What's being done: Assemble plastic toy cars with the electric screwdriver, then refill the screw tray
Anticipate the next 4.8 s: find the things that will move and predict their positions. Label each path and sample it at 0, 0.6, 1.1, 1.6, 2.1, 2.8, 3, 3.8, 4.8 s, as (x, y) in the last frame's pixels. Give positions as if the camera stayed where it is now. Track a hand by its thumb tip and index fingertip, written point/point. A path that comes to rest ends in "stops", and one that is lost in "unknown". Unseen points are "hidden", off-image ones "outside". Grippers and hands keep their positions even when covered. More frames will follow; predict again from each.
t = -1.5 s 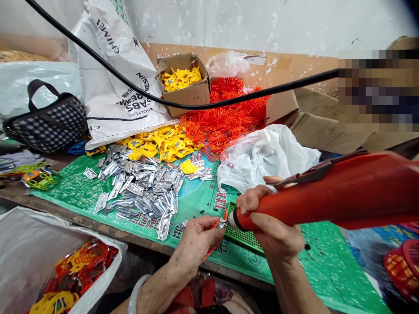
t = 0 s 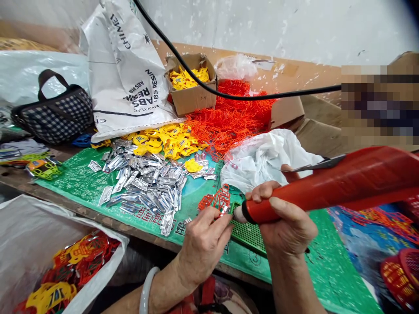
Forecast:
red electric screwdriver: (327, 186) (327, 186) (327, 191) (329, 190) (327, 192) (326, 192) (327, 196) (313, 213) (309, 212)
orange toy car frame with green roof: (215, 205) (214, 204) (217, 234) (220, 241) (220, 242) (216, 237) (214, 219) (210, 218) (211, 222)
left hand: (228, 222)/(233, 222) (224, 219)/(230, 226) (217, 214)/(212, 216) (216, 215)/(217, 217) (217, 215)/(219, 216) (220, 221)/(218, 216) (219, 227)/(212, 201) (217, 227)/(219, 212) (216, 228)/(219, 218)
right hand: (273, 200)/(285, 168) (264, 200)/(279, 167) (282, 202)/(296, 179) (272, 201)/(289, 169) (271, 206)/(288, 168) (274, 204)/(292, 173) (283, 208)/(299, 169) (256, 218)/(282, 178) (240, 220)/(261, 186)

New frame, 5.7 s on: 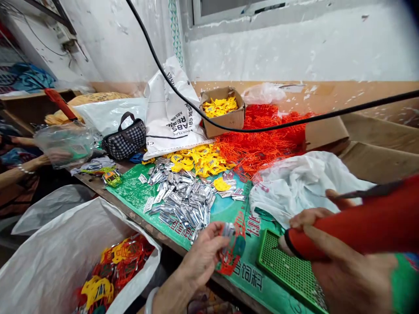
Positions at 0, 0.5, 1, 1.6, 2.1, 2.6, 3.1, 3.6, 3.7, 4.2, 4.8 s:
red electric screwdriver: (357, 205) (364, 177) stops
orange toy car frame with green roof: (232, 244) (219, 233) (217, 245) (223, 244) (232, 236) (232, 231) (235, 231) stops
yellow toy car hood: hidden hidden hidden (228, 231) (256, 234) (263, 243) (261, 243) (262, 244) (262, 244) (261, 247) (259, 246)
left hand: (235, 240)/(234, 229) (212, 225)/(213, 219) (214, 234)/(217, 222) (232, 242)/(230, 213) (232, 248)/(239, 216) (240, 258)/(265, 240) (238, 259)/(265, 241) (238, 257)/(265, 240) (238, 257)/(266, 241) (236, 260)/(262, 243) (234, 259)/(262, 242)

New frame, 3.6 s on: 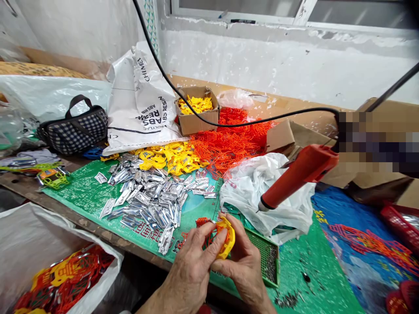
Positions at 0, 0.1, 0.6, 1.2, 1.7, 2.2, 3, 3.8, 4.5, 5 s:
red electric screwdriver: (296, 174) (296, 174) (296, 174) (296, 174) (296, 174) (296, 174) (296, 174) (296, 174) (340, 155) (338, 179)
orange toy car frame with green roof: (204, 228) (203, 227) (204, 228) (204, 227) (204, 228) (204, 229) (206, 276) (200, 288) (213, 290) (215, 288)
yellow toy car hood: (227, 236) (226, 236) (225, 239) (223, 238) (224, 239) (223, 239) (207, 231) (210, 240) (217, 248) (220, 249)
left hand: (204, 253)/(228, 232) (205, 253)/(229, 232) (203, 255)/(226, 235) (201, 255)/(225, 235) (202, 255)/(224, 235) (200, 255)/(224, 234) (209, 248)/(215, 233) (208, 235)/(214, 243) (221, 252)/(225, 259) (226, 253)/(227, 261)
right hand: (210, 263)/(225, 219) (210, 262)/(225, 219) (211, 265)/(223, 220) (208, 265)/(224, 221) (209, 263)/(224, 221) (208, 265)/(224, 221) (208, 232)/(205, 217) (208, 244)/(212, 232) (308, 177)/(327, 160) (282, 205)/(282, 193)

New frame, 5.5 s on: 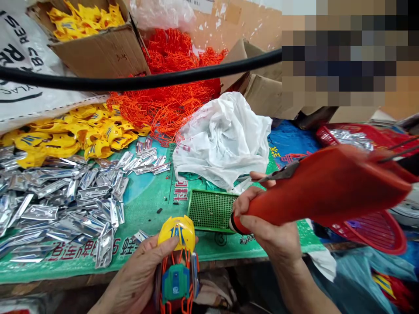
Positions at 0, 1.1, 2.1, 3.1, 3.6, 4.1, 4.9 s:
red electric screwdriver: (311, 190) (345, 200) hidden hidden hidden (325, 198) (309, 198)
orange toy car frame with green roof: (177, 281) (181, 276) (181, 287) (179, 289) (182, 286) (182, 274) (184, 271)
yellow toy car hood: (177, 233) (180, 226) (179, 235) (178, 236) (181, 236) (181, 229) (183, 226)
left hand: (183, 238)/(187, 238) (187, 230)/(191, 233) (187, 236)/(190, 241) (187, 240)/(192, 243) (186, 238)/(191, 245) (187, 235)/(193, 235) (192, 233)/(194, 234)
right hand: (239, 215)/(246, 202) (244, 218)/(261, 176) (190, 228)/(218, 162) (185, 229)/(205, 184) (201, 238)/(236, 174) (236, 219)/(246, 204) (231, 221)/(241, 214)

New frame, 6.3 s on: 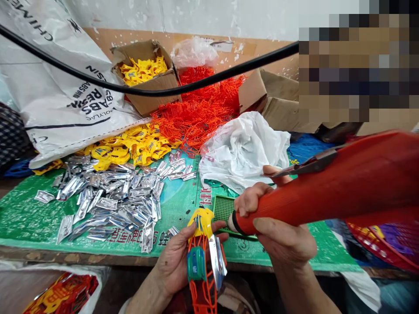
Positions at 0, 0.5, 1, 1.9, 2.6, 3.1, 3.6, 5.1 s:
red electric screwdriver: (327, 190) (329, 196) (329, 197) (315, 194) (310, 199) (311, 208) (334, 208) (318, 200)
orange toy car frame with green roof: (202, 266) (206, 267) (209, 269) (213, 264) (214, 265) (212, 266) (211, 266) (206, 264)
left hand: (201, 222)/(216, 223) (204, 225)/(217, 229) (206, 225)/(218, 228) (211, 227)/(214, 227) (214, 228)/(216, 229) (213, 229)/(215, 229) (214, 231)/(216, 233) (208, 231)/(207, 233)
right hand: (252, 217)/(268, 170) (259, 226)/(270, 174) (258, 228)/(269, 176) (249, 223)/(264, 170) (232, 227)/(239, 208) (226, 227)/(249, 188) (253, 225)/(275, 180) (253, 216)/(262, 198)

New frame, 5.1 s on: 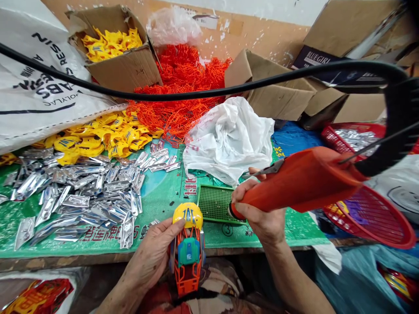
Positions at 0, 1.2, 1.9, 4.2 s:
red electric screwdriver: (295, 183) (298, 178) (280, 173) (237, 122)
orange toy car frame with green roof: (188, 254) (194, 248) (194, 253) (177, 303)
yellow toy car hood: (188, 215) (195, 212) (195, 214) (186, 258)
left hand: (190, 221)/(191, 224) (189, 218)/(192, 217) (188, 219)/(196, 221) (188, 269)/(193, 253)
right hand: (235, 203)/(243, 185) (237, 201)/(246, 198) (209, 209)/(225, 163) (209, 165)/(229, 134)

